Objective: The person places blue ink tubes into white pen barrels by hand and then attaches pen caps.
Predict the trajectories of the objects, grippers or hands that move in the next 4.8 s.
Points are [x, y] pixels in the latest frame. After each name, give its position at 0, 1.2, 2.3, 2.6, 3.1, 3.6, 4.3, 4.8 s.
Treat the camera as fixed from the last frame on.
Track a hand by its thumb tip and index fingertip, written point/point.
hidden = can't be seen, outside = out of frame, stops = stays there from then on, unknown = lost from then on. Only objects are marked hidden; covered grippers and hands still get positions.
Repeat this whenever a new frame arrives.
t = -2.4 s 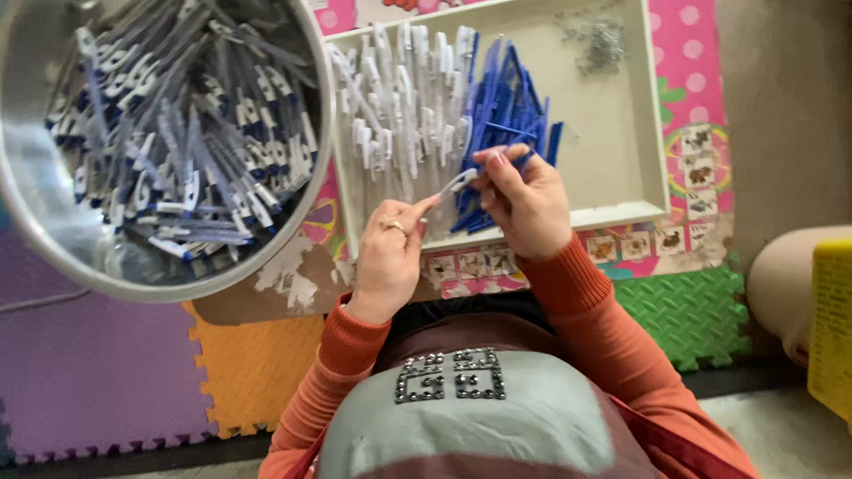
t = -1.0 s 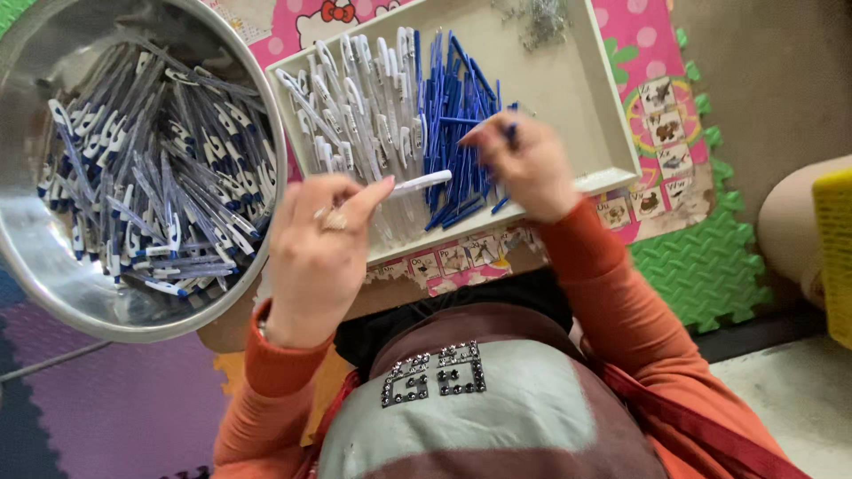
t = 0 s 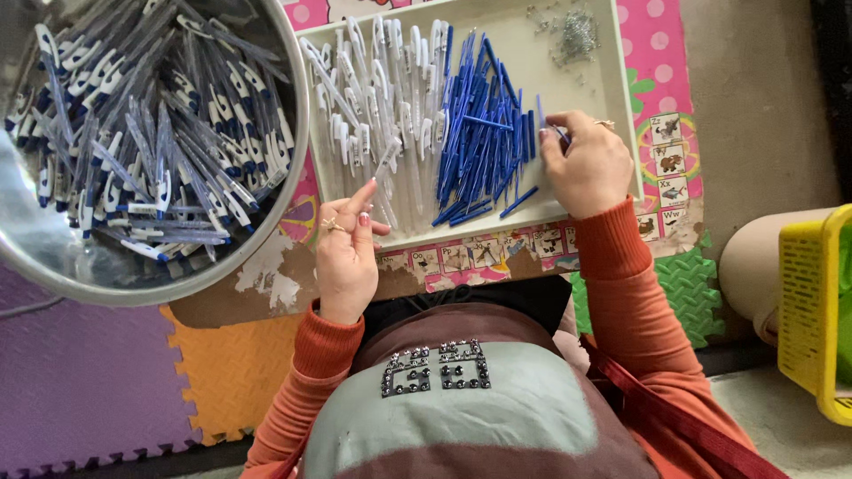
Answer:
clear pen barrel with white clip: hidden hidden hidden hidden hidden [416, 188] [420, 183] [426, 172]
left hand: [358, 216]/[368, 182] [400, 169]/[370, 123] [327, 179]/[308, 142] [197, 131]/[206, 121] [291, 148]/[295, 131] [417, 203]/[417, 163] [419, 207]/[414, 167] [423, 198]/[418, 163]
right hand: [547, 134]/[551, 124] [455, 125]/[453, 91] [549, 128]/[538, 108] [499, 174]/[500, 152] [464, 188]/[453, 180] [441, 188]/[433, 174] stops

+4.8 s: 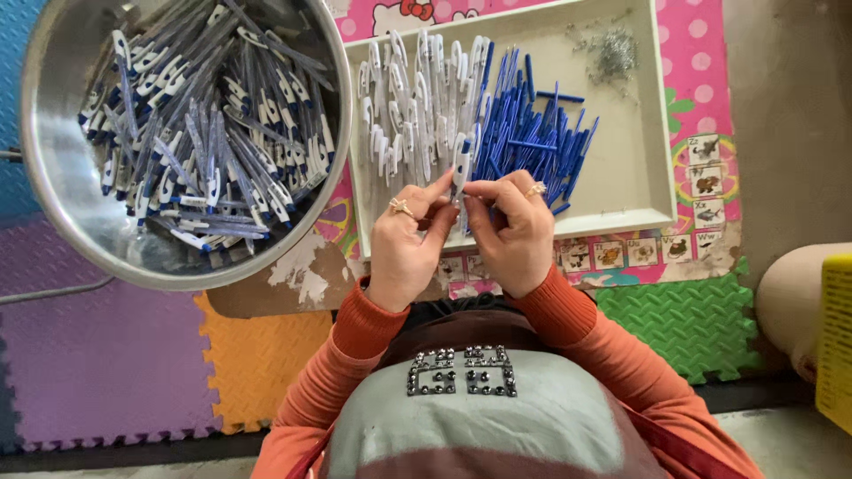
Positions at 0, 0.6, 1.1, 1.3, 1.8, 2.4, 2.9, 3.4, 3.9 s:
clear pen barrel with white clip: [458, 180] [467, 201] [463, 207] [453, 206] [451, 181] [520, 175] [451, 168] [397, 166] hidden
blue ink tube: hidden [509, 171] [560, 153] [587, 142] [546, 174] [546, 175] [643, 113] [673, 82] hidden
left hand: [454, 205]/[451, 171] [456, 220]/[470, 191] [447, 225]/[465, 201] [440, 221]/[459, 197] [433, 195]/[451, 169] [516, 161]/[501, 171] [439, 194]/[446, 170] [401, 191]/[398, 166] [425, 190]/[418, 164]
right hand: [470, 196]/[466, 185] [541, 149]/[512, 143] [609, 135]/[586, 123] [643, 119]/[619, 111] [537, 183]/[527, 174] [537, 159]/[499, 164] [610, 103]/[604, 96] [630, 77]/[634, 66] [542, 186]/[543, 167]

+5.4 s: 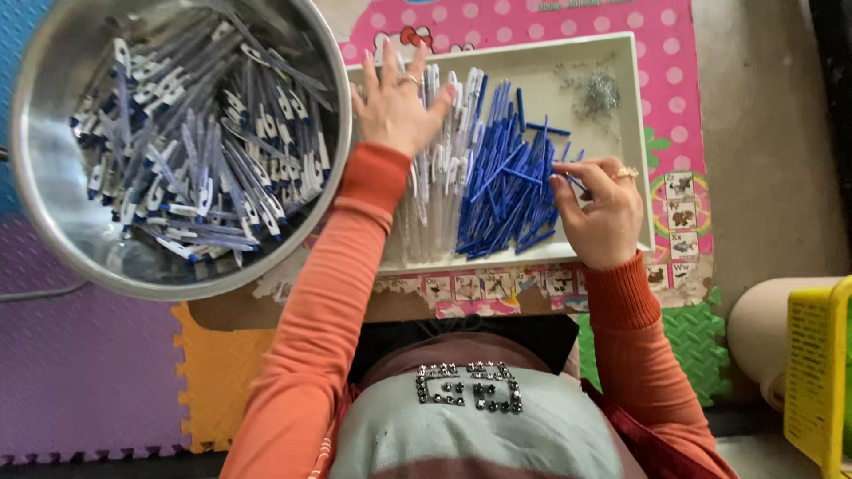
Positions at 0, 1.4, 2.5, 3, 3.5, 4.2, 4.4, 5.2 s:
clear pen barrel with white clip: hidden hidden [210, 155] [444, 246] [442, 244] [447, 255] [446, 251] [453, 236]
left hand: [452, 88]/[422, 43] [391, 298]/[373, 245] [209, 179]/[202, 176] [436, 241]/[461, 216] [446, 257]/[431, 194] [445, 264]/[451, 220] [445, 265]/[451, 225] [440, 246]/[453, 220]
right hand: [557, 177]/[557, 169] [565, 192]/[566, 181] [562, 192]/[563, 185] [527, 217]/[522, 207] [471, 234]/[466, 224] [460, 251]/[458, 243] [461, 251]/[458, 244] [485, 228]/[473, 216]

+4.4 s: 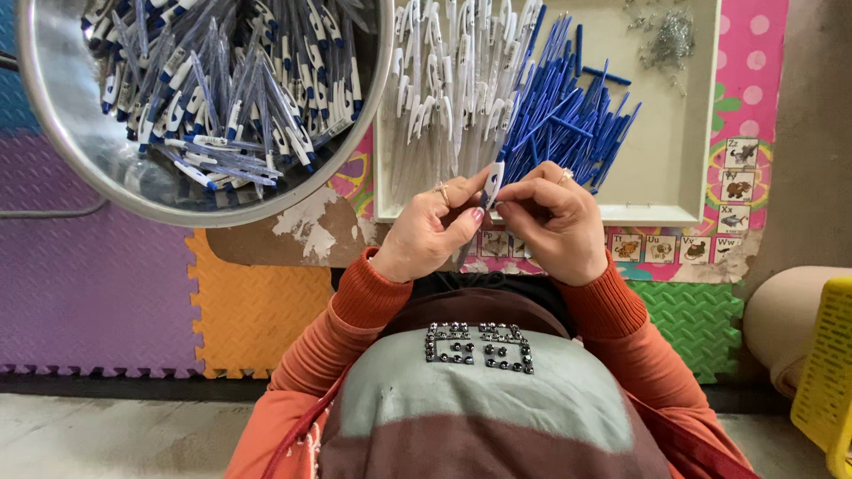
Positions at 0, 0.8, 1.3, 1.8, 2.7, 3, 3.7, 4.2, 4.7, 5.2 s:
clear pen barrel with white clip: [485, 202] [494, 186] [493, 193] [487, 192] [514, 178] [542, 175] [459, 190] [415, 150] [409, 117] hidden
blue ink tube: hidden [536, 170] [592, 153] [560, 171] [543, 215] [564, 217] [710, 116] [642, 129] [600, 101] [562, 157]
left hand: [481, 217]/[493, 174] [480, 196]/[497, 168] [474, 202]/[499, 189] [468, 198]/[491, 186] [503, 174]/[503, 166] [531, 148]/[515, 170] [446, 196]/[455, 179] [404, 181]/[410, 145] [404, 160]/[399, 117] [427, 177]/[432, 154]
right hand: [501, 203]/[499, 196] [530, 181]/[517, 166] [619, 138]/[587, 138] [541, 166]/[529, 165] [551, 164]/[535, 168] [553, 162]/[539, 170] [708, 61]/[694, 65] [646, 102]/[631, 104] [592, 98]/[589, 85] [649, 131]/[623, 128]

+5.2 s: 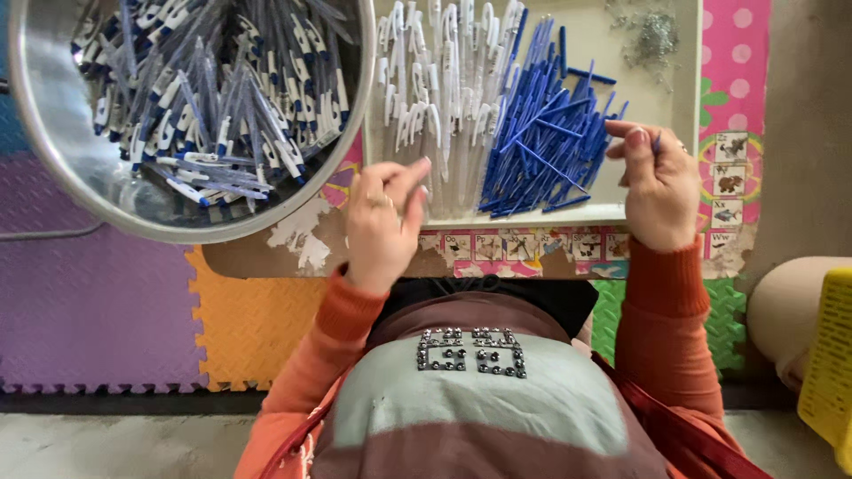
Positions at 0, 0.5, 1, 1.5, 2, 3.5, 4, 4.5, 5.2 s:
clear pen barrel with white clip: hidden hidden [233, 97] [436, 128] [471, 155] [497, 187] [499, 190] [492, 179] [494, 201]
left hand: [417, 185]/[422, 161] [262, 136]/[285, 117] [200, 126]/[210, 100] [415, 183]/[436, 156] [459, 207]/[465, 180] [477, 225]/[486, 190] [474, 229]/[486, 197] [468, 221]/[479, 188] [454, 223]/[480, 201]
right hand: [637, 129]/[612, 127] [565, 164]/[549, 171] [585, 158]/[577, 158] [557, 144]/[549, 141] [532, 164]/[525, 131] [510, 186]/[506, 181] [511, 193]/[509, 188] [508, 190]/[502, 179] [691, 120]/[658, 119]

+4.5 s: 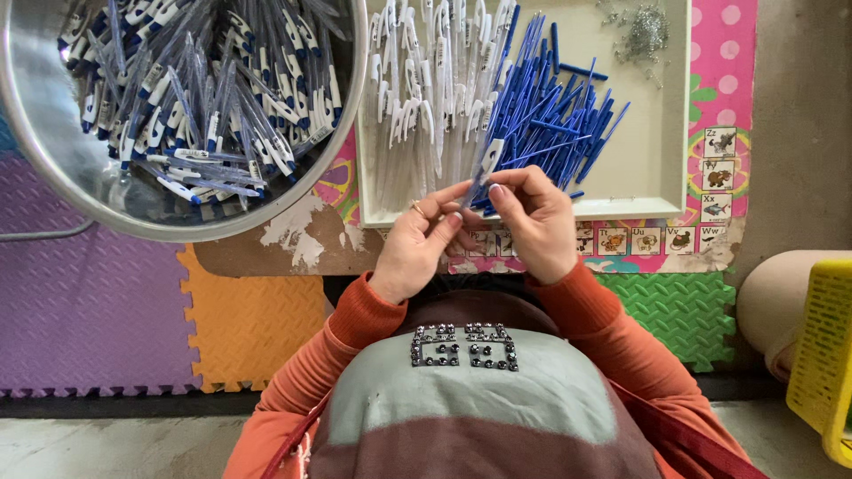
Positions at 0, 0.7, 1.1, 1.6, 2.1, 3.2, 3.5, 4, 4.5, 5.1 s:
clear pen barrel with white clip: [482, 176] [484, 197] [502, 187] [458, 179] [469, 178] [428, 168] [412, 146] [411, 140] [416, 142] [409, 141]
blue ink tube: hidden [640, 131] [533, 180] [533, 180] [515, 202] [672, 68] [614, 97] [560, 144] [543, 149] [543, 149]
left hand: [459, 218]/[470, 184] [445, 220]/[470, 198] [473, 186]/[501, 183] [411, 175]/[441, 163] [427, 186]/[443, 174] [384, 192]/[398, 180] [377, 194]/[390, 172] [391, 198]/[396, 171] [396, 201]/[401, 173] [391, 202]/[394, 173]
right hand: [498, 186]/[492, 176] [675, 115]/[643, 114] [558, 162]/[520, 165] [550, 174]/[550, 158] [527, 189]/[519, 163] [688, 33]/[677, 34] [593, 105]/[589, 116] [613, 118]/[610, 128] [621, 183]/[633, 179] [601, 60]/[607, 60]

